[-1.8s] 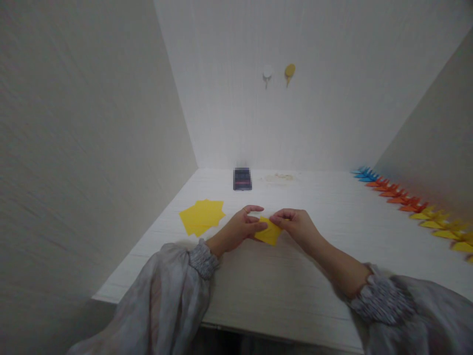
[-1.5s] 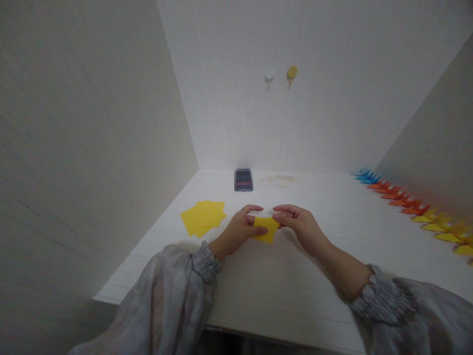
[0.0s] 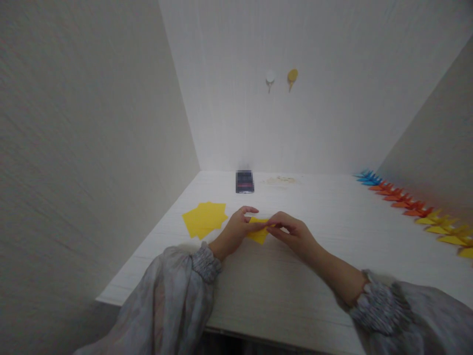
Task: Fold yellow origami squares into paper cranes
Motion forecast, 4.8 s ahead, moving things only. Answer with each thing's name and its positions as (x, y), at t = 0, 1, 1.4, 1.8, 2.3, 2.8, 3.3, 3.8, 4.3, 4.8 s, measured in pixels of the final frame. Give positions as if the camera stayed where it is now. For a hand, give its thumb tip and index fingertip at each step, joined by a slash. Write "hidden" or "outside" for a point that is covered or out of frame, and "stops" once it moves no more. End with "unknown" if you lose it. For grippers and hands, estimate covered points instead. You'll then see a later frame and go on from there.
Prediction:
right hand: (268, 230)/(266, 224) (270, 225)/(270, 229) (272, 224)/(273, 228) (271, 224)/(273, 228) (269, 223)/(273, 213) (269, 224)/(271, 211) (271, 221)/(272, 213) (268, 222)/(270, 220) (268, 220)/(271, 222) (268, 223)/(275, 210)

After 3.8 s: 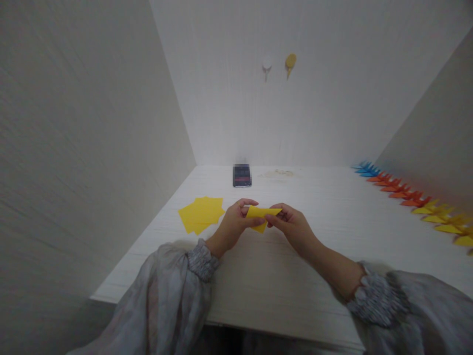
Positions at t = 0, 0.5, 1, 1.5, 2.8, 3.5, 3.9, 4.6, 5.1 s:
left hand: (265, 220)/(257, 206) (265, 218)/(258, 205) (266, 220)/(256, 207) (266, 224)/(257, 201) (263, 217)/(250, 197) (264, 223)/(261, 208) (265, 219)/(263, 215) stops
right hand: (267, 216)/(269, 213) (266, 214)/(269, 215) (267, 217)/(274, 203) (273, 216)/(278, 202) (266, 220)/(270, 221) (270, 229)/(266, 229) (269, 228)/(263, 226) stops

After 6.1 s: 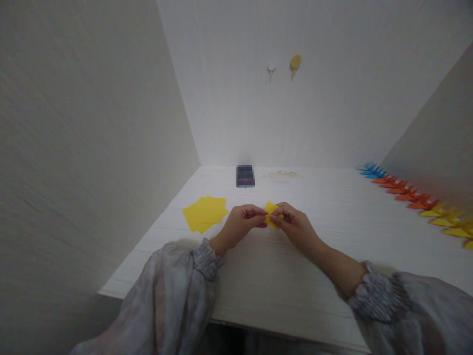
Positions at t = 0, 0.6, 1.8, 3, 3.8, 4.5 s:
folded yellow origami paper: (271, 214) (273, 213) (273, 214) (270, 215) (270, 220) (276, 222)
left hand: (269, 218)/(267, 215) (270, 222)/(267, 214) (270, 224)/(267, 214) (269, 222)/(253, 208) (268, 224)/(253, 209) (272, 230)/(259, 213)
right hand: (271, 217)/(273, 221) (271, 217)/(274, 219) (269, 217)/(277, 210) (268, 220)/(273, 207) stops

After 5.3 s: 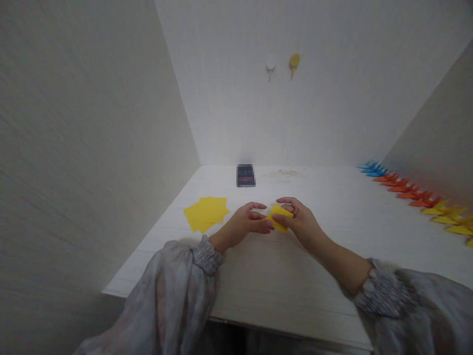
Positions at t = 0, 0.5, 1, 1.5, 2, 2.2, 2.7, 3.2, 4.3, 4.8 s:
folded yellow origami paper: (279, 217) (272, 217) (272, 229) (271, 232) (275, 234) (274, 232) (272, 231) (272, 235) (268, 238) (270, 231)
left hand: (272, 225)/(266, 210) (264, 223)/(266, 224) (269, 237)/(272, 236) (271, 247)/(275, 230) (272, 240)/(274, 233) (270, 237)/(272, 233) (269, 235)/(269, 230) (266, 239)/(270, 233) (258, 228)/(261, 226) (265, 223)/(260, 214)
right hand: (273, 215)/(277, 203) (276, 219)/(270, 223) (281, 224)/(271, 230) (276, 219)/(274, 221) (277, 226)/(275, 220) (277, 224)/(272, 218) (275, 223)/(271, 225) (274, 229)/(268, 231) (274, 234)/(264, 233) (277, 223)/(267, 221)

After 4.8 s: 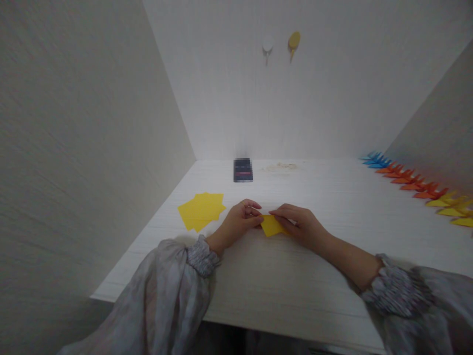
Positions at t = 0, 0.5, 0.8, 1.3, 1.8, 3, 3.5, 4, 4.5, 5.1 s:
folded yellow origami paper: (271, 226) (271, 218) stops
left hand: (266, 218)/(260, 209) (263, 210)/(257, 199) (261, 207)/(253, 197) (259, 203)/(253, 194) (260, 206)/(251, 192) (260, 204)/(251, 193) (263, 205)/(256, 195) (265, 207)/(258, 190) (266, 212)/(261, 190) (264, 210)/(255, 187)
right hand: (278, 218)/(268, 216) (276, 215)/(269, 210) (275, 215)/(270, 211) (277, 214)/(271, 210) (276, 215)/(269, 211) (278, 215)/(271, 217) (276, 217)/(269, 217) (272, 215)/(271, 212) (276, 212)/(275, 208) (277, 205)/(271, 208)

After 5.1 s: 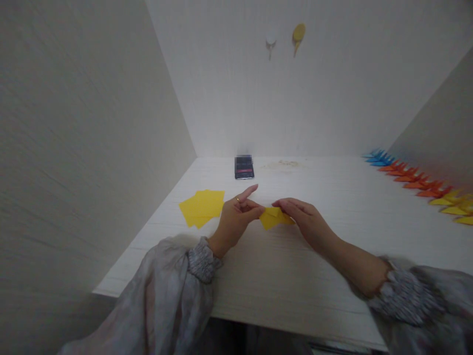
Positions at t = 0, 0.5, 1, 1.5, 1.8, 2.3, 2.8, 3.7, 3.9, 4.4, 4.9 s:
folded yellow origami paper: (273, 217) (276, 230) (272, 235) (270, 207) (270, 215) stops
left hand: (266, 209)/(257, 186) (272, 220)/(270, 197) (274, 228)/(273, 207) (267, 209)/(261, 190) (274, 216)/(275, 213) (268, 213)/(271, 213) (275, 217)/(277, 219) (279, 228)/(281, 215) (278, 230)/(280, 217) (279, 236)/(282, 217) (277, 237)/(282, 219)
right hand: (279, 204)/(273, 207) (273, 218)/(273, 223) (273, 223)/(274, 223) (271, 213)/(272, 212) (272, 215)/(272, 218) (282, 218)/(272, 211) (276, 219)/(277, 222) (276, 213)/(279, 216) (275, 213)/(278, 217) (274, 212)/(278, 216) (274, 213)/(282, 206)

